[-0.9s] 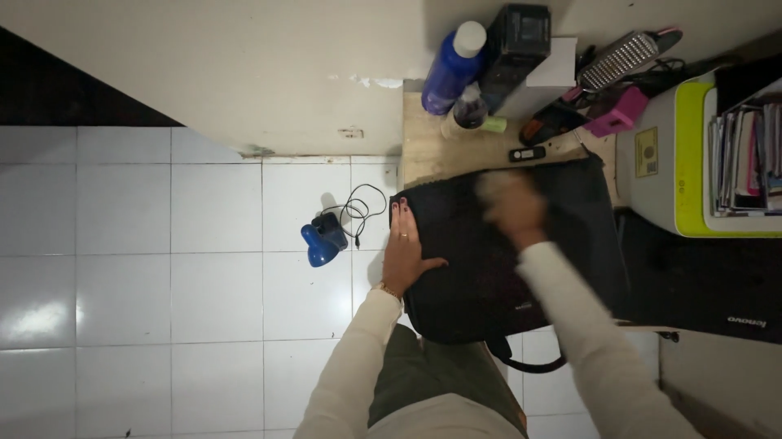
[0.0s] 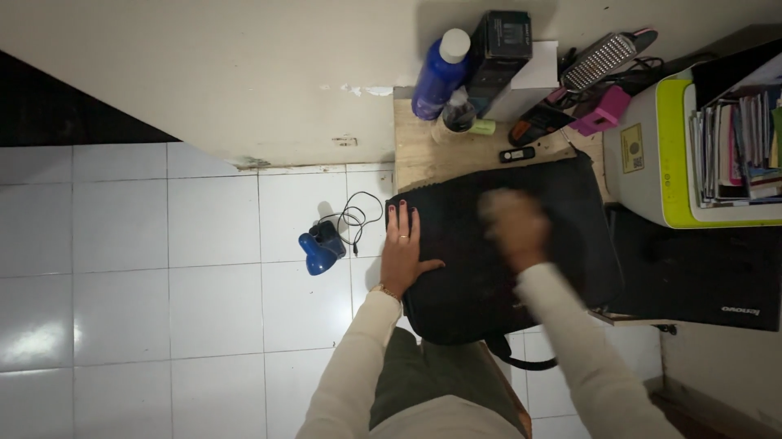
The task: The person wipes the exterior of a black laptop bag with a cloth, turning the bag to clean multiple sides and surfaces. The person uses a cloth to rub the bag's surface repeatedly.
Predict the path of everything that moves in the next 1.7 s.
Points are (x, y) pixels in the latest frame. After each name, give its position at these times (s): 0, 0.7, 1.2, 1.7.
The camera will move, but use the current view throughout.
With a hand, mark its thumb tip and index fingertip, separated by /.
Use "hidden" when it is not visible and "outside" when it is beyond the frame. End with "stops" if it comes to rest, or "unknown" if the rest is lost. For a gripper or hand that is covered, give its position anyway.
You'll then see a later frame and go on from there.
beige cloth: (495, 204) (577, 197) (555, 265) (491, 296)
left hand: (441, 266)/(416, 209) (442, 265)/(422, 210) (500, 269)/(494, 278) (495, 321)/(484, 276)
right hand: (498, 216)/(493, 197) (581, 210)/(594, 200) (571, 252)/(559, 227) (523, 298)/(530, 274)

